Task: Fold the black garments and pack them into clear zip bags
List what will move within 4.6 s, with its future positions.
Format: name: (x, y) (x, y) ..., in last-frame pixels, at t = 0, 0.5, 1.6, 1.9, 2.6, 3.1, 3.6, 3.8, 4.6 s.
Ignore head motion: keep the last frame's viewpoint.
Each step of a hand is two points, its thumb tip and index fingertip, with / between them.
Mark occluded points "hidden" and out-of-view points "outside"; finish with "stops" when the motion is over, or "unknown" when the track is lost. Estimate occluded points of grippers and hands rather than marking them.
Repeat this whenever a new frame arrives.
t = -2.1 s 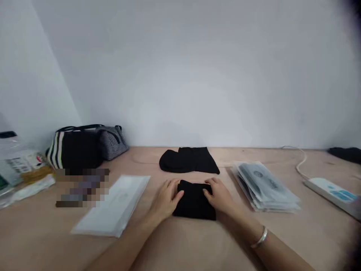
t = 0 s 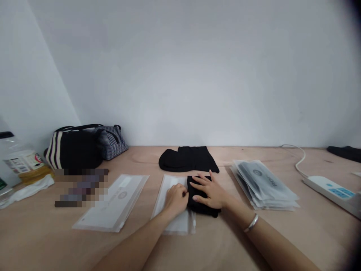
black folded garment: (203, 196) (203, 200) (194, 215) (191, 209) (191, 205) (191, 200) (189, 199) (191, 196) (194, 197)
clear zip bag with logo: (174, 204) (173, 202) (176, 192) (183, 193) (187, 194) (189, 194) (190, 197) (191, 195) (194, 196)
left hand: (186, 193)/(188, 198) (186, 189)/(189, 195) (192, 217)/(195, 199) (198, 229)/(202, 203) (184, 220)/(193, 202) (180, 211)/(194, 204) (169, 216)/(179, 204) (161, 212)/(168, 211) (165, 210)/(171, 210)
right hand: (194, 199)/(190, 184) (191, 209)/(187, 190) (206, 231)/(193, 196) (202, 217)/(195, 202) (210, 216)/(198, 199) (207, 207)/(202, 206) (198, 208)/(201, 200) (174, 219)/(176, 210) (226, 215)/(228, 220)

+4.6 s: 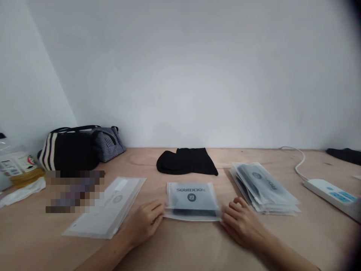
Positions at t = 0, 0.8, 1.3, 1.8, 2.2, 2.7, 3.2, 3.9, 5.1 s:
black folded garment: (192, 202) (190, 201) (237, 167) hidden hidden hidden hidden hidden hidden
black fabric garment: (187, 162) (187, 162) (187, 162) (187, 162) (187, 162) (187, 167) (186, 201) (188, 208) (188, 196)
clear zip bag with logo: (192, 201) (190, 200) (238, 167) (264, 178) stops
left hand: (161, 216)/(167, 215) (173, 195)/(177, 185) (166, 189)/(172, 187) (178, 199)/(177, 191) (173, 177)/(173, 171) (168, 185)/(168, 179) (169, 222)/(168, 216) (165, 233)/(171, 208) (164, 176)/(165, 179)
right hand: (224, 221)/(227, 226) (194, 219)/(184, 197) (226, 172)/(216, 157) (226, 174)/(226, 167) (196, 176)/(197, 168) (195, 185)/(199, 177) (206, 208)/(204, 198) (212, 227)/(207, 211) (219, 181)/(213, 177)

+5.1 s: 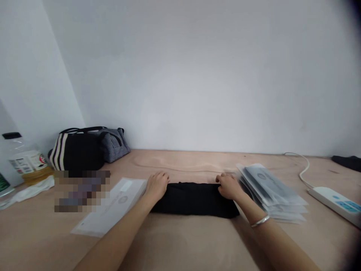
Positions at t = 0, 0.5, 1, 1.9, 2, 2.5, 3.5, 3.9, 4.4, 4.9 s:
black fabric garment: (193, 199) (190, 199) (194, 199) (207, 200) (206, 200) (191, 198) (191, 200) (191, 198) (189, 200) (192, 212)
left hand: (169, 179)/(169, 181) (179, 198)/(178, 186) (158, 203)/(157, 189) (192, 221)/(189, 193) (183, 224)/(175, 193) (176, 230)/(169, 197) (186, 223)/(185, 190) (181, 202)/(188, 199) (184, 223)/(186, 202) (181, 199)/(184, 189)
right hand: (223, 185)/(216, 181) (202, 206)/(202, 191) (172, 205)/(175, 191) (223, 198)/(226, 183) (223, 191)/(225, 180) (170, 192)/(170, 189) (200, 216)/(194, 189) (203, 213)/(194, 195) (203, 208)/(195, 199) (202, 200)/(198, 192)

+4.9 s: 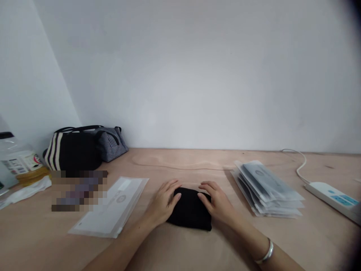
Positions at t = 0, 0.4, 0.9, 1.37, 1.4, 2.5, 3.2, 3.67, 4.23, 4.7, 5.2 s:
black fabric garment: (190, 209) (195, 204) (204, 199) (205, 194) (204, 194) (192, 221) (189, 215) (187, 207) (188, 204) (188, 202) (188, 200)
clear zip bag with logo: (112, 206) (112, 206) (133, 206) (172, 208) (172, 208) (171, 203) (182, 199) (185, 200) (187, 203) (188, 201) (188, 200)
left hand: (180, 197)/(183, 186) (168, 194)/(168, 186) (152, 195)/(151, 201) (186, 196)/(187, 202) (186, 196)/(187, 202) (190, 202)/(195, 204) (187, 230)/(195, 206) (183, 224)/(191, 204) (179, 221)/(189, 211) (174, 210)/(179, 206) (156, 214)/(162, 216)
right hand: (201, 197)/(197, 189) (197, 204)/(197, 195) (201, 221)/(195, 194) (200, 201)/(197, 186) (198, 203)/(195, 187) (197, 224)/(191, 205) (199, 229)/(192, 204) (202, 215)/(195, 206) (208, 214)/(204, 214) (206, 217)/(196, 199) (168, 222)/(169, 215)

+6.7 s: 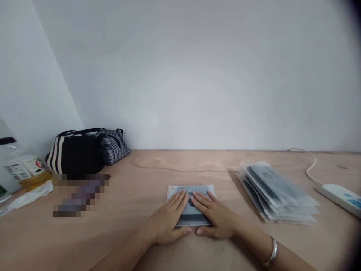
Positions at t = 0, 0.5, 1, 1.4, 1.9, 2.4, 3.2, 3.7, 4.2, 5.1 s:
black fabric garment: (192, 205) (198, 189) hidden hidden hidden hidden hidden (195, 183) (161, 222) (162, 222)
clear zip bag with logo: (192, 205) (198, 188) (276, 178) (277, 179) (277, 179) (277, 179) (274, 178) (195, 183) (162, 222) (163, 222)
left hand: (189, 231)/(190, 197) (179, 204)/(177, 184) (180, 207)/(179, 194) (184, 214)/(181, 193) unknown
right hand: (202, 237)/(192, 199) (213, 202)/(193, 188) (250, 172)/(252, 168) (203, 214)/(199, 193) unknown

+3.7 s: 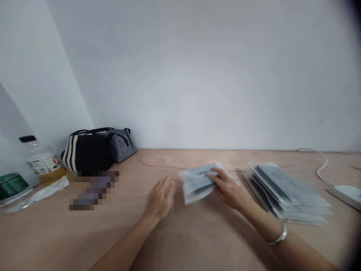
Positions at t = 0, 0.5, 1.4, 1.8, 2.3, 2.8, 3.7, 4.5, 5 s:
black fabric garment: (202, 181) (170, 218) (170, 218) (170, 217) (172, 215) (222, 194) (226, 185) (213, 185) (216, 185)
clear zip bag with logo: (202, 181) (171, 218) (171, 218) (171, 217) (170, 217) (170, 217) (133, 212) stops
left hand: (173, 186)/(174, 178) (191, 208)/(189, 192) (187, 203)/(187, 191) (186, 202)/(186, 189) (183, 201)/(183, 186) (195, 209)/(190, 193) (191, 218)/(189, 197) (192, 221)/(185, 195) (210, 200)/(197, 186)
right hand: (221, 185)/(209, 176) (200, 191)/(197, 190) (190, 214)/(187, 221) (196, 210)/(192, 209) (181, 200)/(180, 189) (222, 190)/(223, 178) (233, 187)/(239, 181) (215, 185)/(216, 176) (216, 189)/(216, 178)

